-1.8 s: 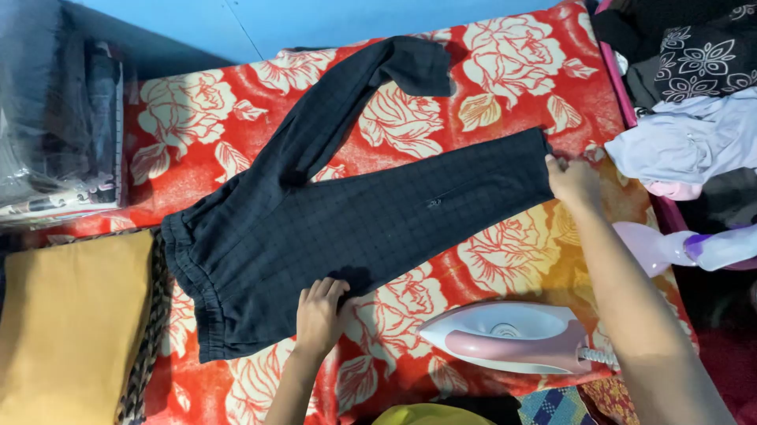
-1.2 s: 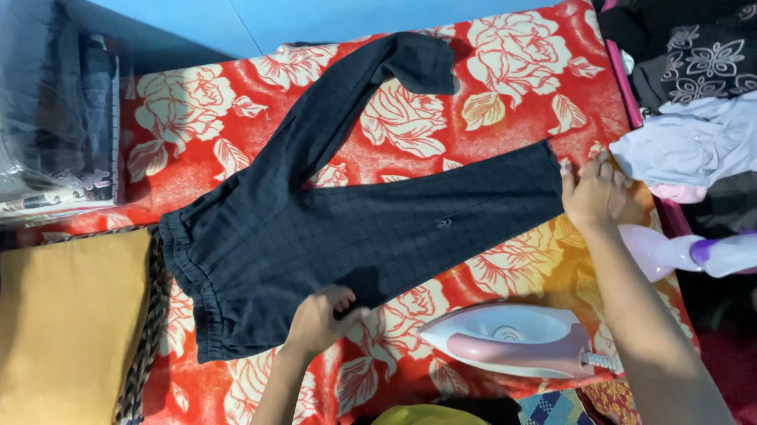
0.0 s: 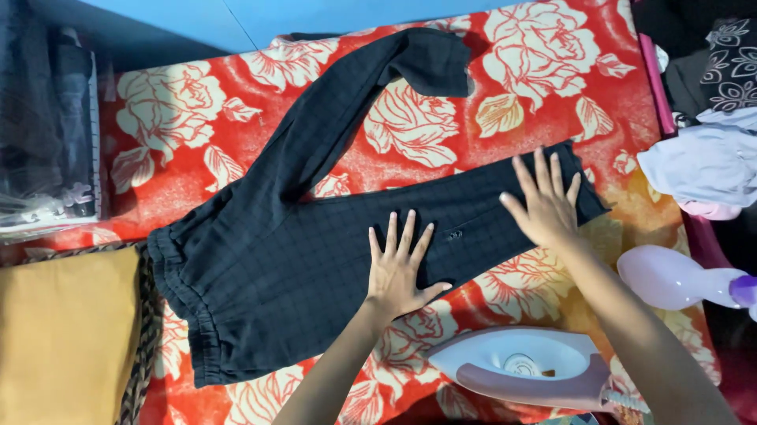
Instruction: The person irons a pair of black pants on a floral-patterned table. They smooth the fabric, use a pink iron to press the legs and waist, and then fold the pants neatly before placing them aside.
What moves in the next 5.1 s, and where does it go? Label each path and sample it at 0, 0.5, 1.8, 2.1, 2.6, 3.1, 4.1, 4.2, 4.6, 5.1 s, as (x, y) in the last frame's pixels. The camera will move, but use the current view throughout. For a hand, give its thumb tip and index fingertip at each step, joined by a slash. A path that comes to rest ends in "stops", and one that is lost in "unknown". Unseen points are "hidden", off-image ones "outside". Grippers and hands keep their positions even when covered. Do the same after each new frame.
pink and white iron: (524, 367) (524, 367) (472, 239) (465, 242) (429, 226) (380, 229) (529, 214) (531, 205) (524, 204) (504, 221)
left hand: (449, 288)/(432, 224) (492, 262)/(493, 214) (376, 288)/(334, 248) (374, 287)/(330, 246) (371, 287)/(325, 247) (371, 284)/(318, 248) (420, 282)/(383, 231) (420, 282)/(383, 231) (421, 282)/(382, 231) (400, 291)/(349, 246)
right hand: (505, 197)/(516, 158) (572, 142)/(581, 147) (437, 218)/(471, 216) (425, 241)/(458, 226) (388, 221)/(423, 204) (334, 222)/(373, 204) (496, 216)/(525, 205) (496, 189)/(531, 186) (483, 182)/(516, 181) (463, 224)/(493, 210)

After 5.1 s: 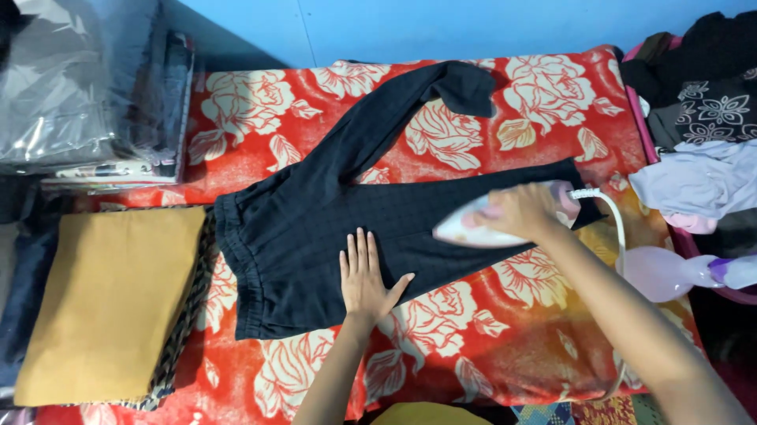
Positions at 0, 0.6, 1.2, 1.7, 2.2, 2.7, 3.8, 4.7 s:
pink and white iron: (509, 216) (470, 221) (439, 236) (406, 244) (364, 258) (336, 267) (477, 238) (393, 263)
left hand: (414, 278)/(370, 235) (262, 275)/(214, 286) (254, 269)/(245, 287) stops
right hand: (473, 219)/(498, 210) (431, 213)/(460, 208) (400, 227)/(431, 222) (369, 255)/(397, 238) (322, 273)/(349, 256) (290, 286)/(319, 267) (450, 254)/(474, 237) (350, 275)/(381, 262)

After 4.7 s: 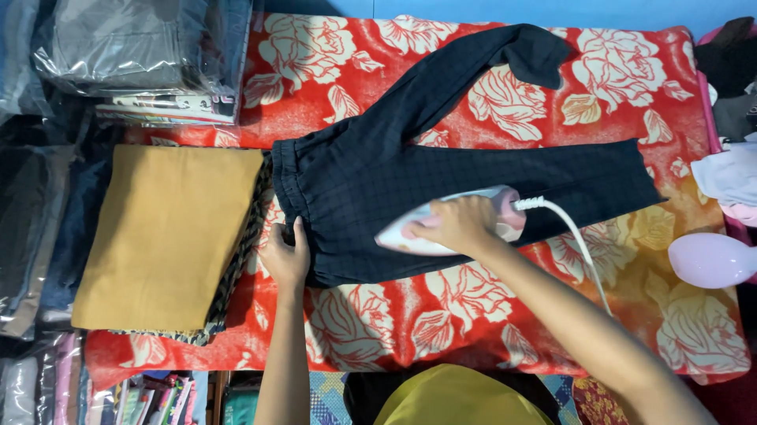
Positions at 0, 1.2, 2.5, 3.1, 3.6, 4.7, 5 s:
pink and white iron: (453, 222) (526, 183) (382, 197) (464, 188) (585, 188) (498, 211) (470, 219)
left hand: (300, 219)/(290, 234) (306, 202)/(284, 224) (287, 200)/(275, 216) (289, 201)/(277, 218) (288, 202)/(277, 223) (293, 228)/(286, 246) (291, 228)/(286, 244)
right hand: (409, 229)/(439, 220) (497, 193)/(522, 173) (339, 213)/(366, 189) (426, 194)/(451, 173) (557, 189)/(582, 177) (462, 226)/(490, 206) (434, 242)/(456, 216)

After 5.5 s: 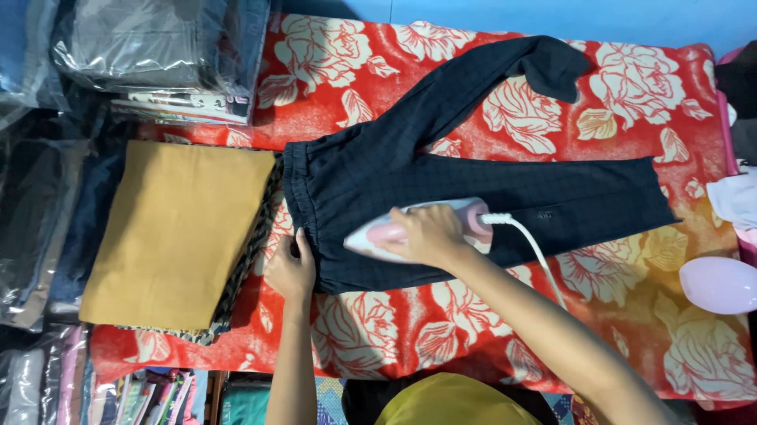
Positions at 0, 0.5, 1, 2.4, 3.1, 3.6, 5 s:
black checked pants: (421, 196) (422, 200) (420, 199) (420, 199) (419, 196) (425, 191) (518, 176)
pink and white iron: (421, 233) (441, 207) (624, 192) (477, 199) (630, 227) (637, 283) (660, 305)
left hand: (300, 232)/(295, 246) (302, 232)/(298, 247) (296, 234)/(294, 256) (297, 231)/(292, 246) (296, 228)/(295, 246) (309, 199)/(299, 222) (486, 206)/(454, 149)
right hand: (378, 249)/(398, 224) (399, 217)/(415, 195) (592, 178)/(617, 169) (436, 197)/(456, 178) (620, 181)/(649, 201) (642, 232)/(662, 256) (503, 182)/(493, 132)

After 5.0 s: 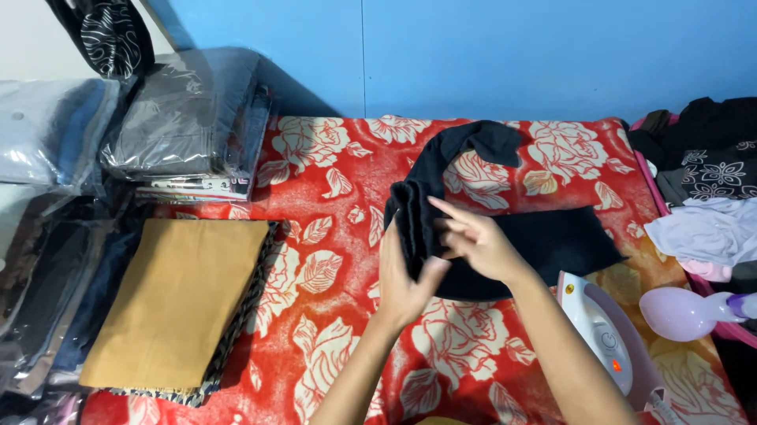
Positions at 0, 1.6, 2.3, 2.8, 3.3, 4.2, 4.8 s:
black checked pants: (455, 230) (551, 83) (460, 36) (484, 217) (476, 231) (474, 232) (467, 229)
left hand: (429, 254)/(400, 213) (430, 213)/(423, 187) (375, 195)/(362, 169) (348, 301)/(337, 273) (334, 271)/(325, 276) (359, 304)/(354, 315) (313, 262)/(320, 259)

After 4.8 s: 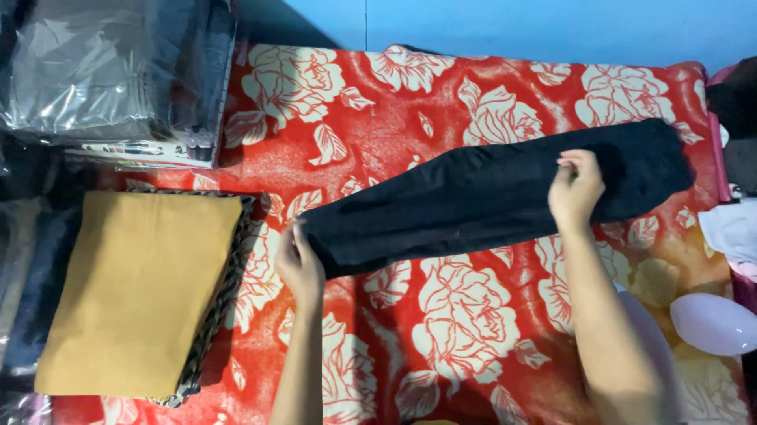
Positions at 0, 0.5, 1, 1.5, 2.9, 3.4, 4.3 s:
black checked pants: (491, 197) (487, 194) (489, 194) (486, 193) (449, 254) (446, 253) (452, 247)
left hand: (302, 230)/(310, 224) (292, 199)/(299, 204) (313, 215)/(306, 224) (325, 241)/(302, 244) (347, 284)/(315, 254) (473, 217)/(469, 216) (467, 172)/(456, 154)
right hand: (561, 165)/(557, 158) (582, 213)/(583, 198) (594, 200)/(620, 200) (578, 195)/(604, 208) (485, 218)/(483, 210) (516, 227)/(512, 226) (614, 181)/(645, 188)

